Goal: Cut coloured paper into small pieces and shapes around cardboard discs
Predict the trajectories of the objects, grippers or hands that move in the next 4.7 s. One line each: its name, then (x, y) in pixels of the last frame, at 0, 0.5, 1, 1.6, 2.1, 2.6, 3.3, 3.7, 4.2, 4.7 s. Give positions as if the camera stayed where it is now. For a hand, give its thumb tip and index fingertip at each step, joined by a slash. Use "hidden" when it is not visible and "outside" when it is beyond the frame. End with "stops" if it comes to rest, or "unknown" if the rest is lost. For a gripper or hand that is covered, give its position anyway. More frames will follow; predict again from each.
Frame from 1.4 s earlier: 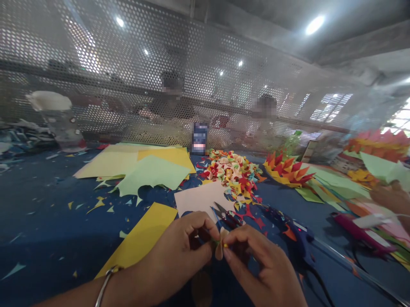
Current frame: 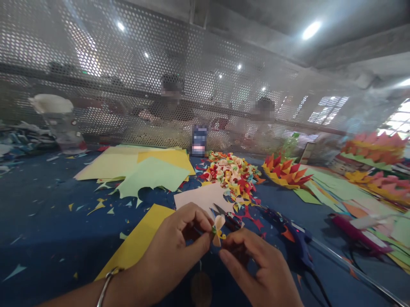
small folded paper flower: (218, 230) (220, 233) (231, 230) (241, 154) hidden hidden hidden hidden hidden hidden
long yellow paper strip: (138, 240) (138, 240) (138, 240) (138, 240) (138, 240) (138, 240) (129, 282) (132, 301) outside outside
pale pink paper sheet: (202, 199) (202, 199) (202, 199) (202, 199) (202, 199) (202, 199) (202, 199) (202, 199) (202, 199) (209, 215)
left hand: (210, 236)/(208, 236) (219, 245)/(210, 220) (200, 214)/(197, 207) (188, 202)/(189, 198) (180, 198)/(189, 191) (168, 186)/(176, 171) (174, 227)/(165, 213) (172, 225)/(170, 216) (177, 201)/(180, 196) (190, 209)/(188, 194)
right hand: (224, 252)/(224, 255) (233, 249)/(230, 255) (245, 242)/(241, 246) (244, 157)/(245, 154) (237, 163)/(237, 160) (228, 192)/(230, 197) (226, 235)/(230, 236) (228, 233)/(234, 237) (233, 234)/(233, 239) (232, 235)/(232, 239)

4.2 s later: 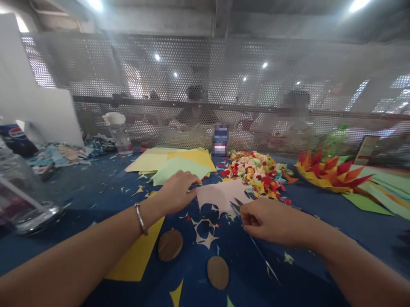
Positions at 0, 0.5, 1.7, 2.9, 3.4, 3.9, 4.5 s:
pale pink paper sheet: (221, 195) (224, 195) hidden (206, 164) stops
brown cardboard disc: (170, 246) (170, 246) (168, 247) (212, 192) (212, 190) (214, 192) (215, 192)
left hand: (197, 190)/(200, 186) (210, 199)/(208, 185) unknown
right hand: (253, 226)/(253, 231) (251, 226)/(252, 231) (173, 267)/(173, 241) (223, 187)/(223, 195) (228, 189)/(227, 182) (221, 202)/(215, 182) (218, 201)/(217, 182)

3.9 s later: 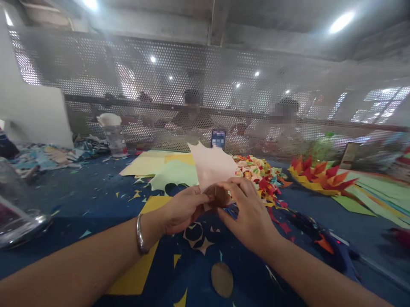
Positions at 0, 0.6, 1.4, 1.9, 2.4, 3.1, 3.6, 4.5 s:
pale pink paper sheet: (213, 167) (211, 168) (207, 168) (209, 167) (206, 169) (197, 168) (190, 169) (195, 170)
brown cardboard disc: (217, 196) (218, 196) (212, 190) (211, 191) (211, 193) (208, 188) (206, 184) (213, 189)
small dark thread snips: (243, 215) (243, 215) (243, 215) (240, 209) (243, 211) (237, 195) (232, 189) (231, 186)
left hand: (220, 197)/(226, 197) (213, 187)/(226, 188) (216, 190)/(219, 191) (218, 190)/(218, 188) (216, 195)/(210, 197) (213, 189)/(208, 200) (212, 184)/(211, 191) (220, 190)/(221, 193)
right hand: (223, 206)/(218, 186) (220, 205)/(219, 186) (239, 186)/(241, 190) (245, 215)/(253, 220) (255, 223)/(253, 217) (242, 201)/(243, 201) (233, 186)/(239, 201) (231, 186)/(236, 201)

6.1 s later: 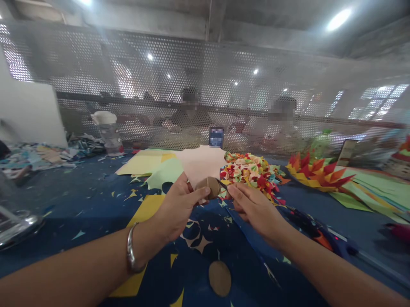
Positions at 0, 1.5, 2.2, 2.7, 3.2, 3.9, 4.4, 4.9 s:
pale pink paper sheet: hidden (212, 161) (226, 165) (211, 167) (212, 174) (218, 179) (219, 179) (211, 175)
right hand: (228, 186)/(234, 201) (229, 187)/(235, 204) (223, 194)/(226, 195) (228, 184)/(230, 201) stops

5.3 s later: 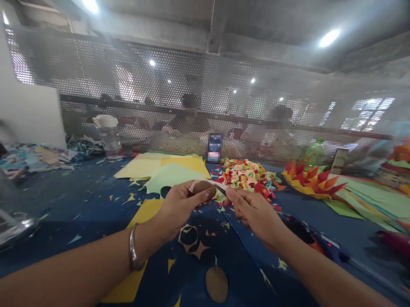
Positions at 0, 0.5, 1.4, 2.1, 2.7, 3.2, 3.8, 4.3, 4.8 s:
pale pink paper sheet: (212, 182) (205, 179) (213, 175) (214, 178) (213, 178) (212, 176) (217, 179) (216, 178) (219, 176)
brown cardboard disc: (204, 190) (201, 191) (208, 194) (210, 197) (211, 196) (211, 197) stops
small dark thread snips: (224, 192) (231, 187) (225, 194) stops
left hand: (214, 194)/(211, 197) (211, 194)/(210, 195) (217, 198)/(216, 194) (218, 200)/(210, 189) (219, 200)/(210, 193) (220, 203)/(216, 206) (220, 204)/(218, 212) (218, 202)/(215, 214) (217, 202)/(218, 208)

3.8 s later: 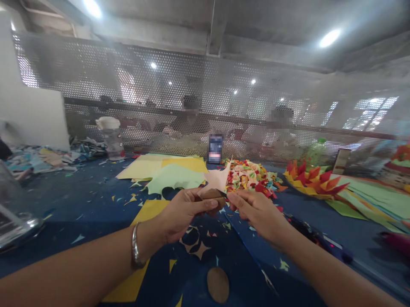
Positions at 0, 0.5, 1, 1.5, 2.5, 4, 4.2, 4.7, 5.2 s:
pale pink paper sheet: (218, 179) (217, 178) (220, 176) (225, 174) (229, 174) (222, 178) (223, 178) (223, 179) (225, 182)
left hand: (221, 204)/(219, 211) (219, 202)/(216, 214) (219, 202)/(219, 208) (218, 202)/(219, 205) (218, 201)/(221, 199) (218, 205)/(214, 213) (219, 205)/(214, 212) (219, 205)/(217, 210) (218, 208)/(217, 212)

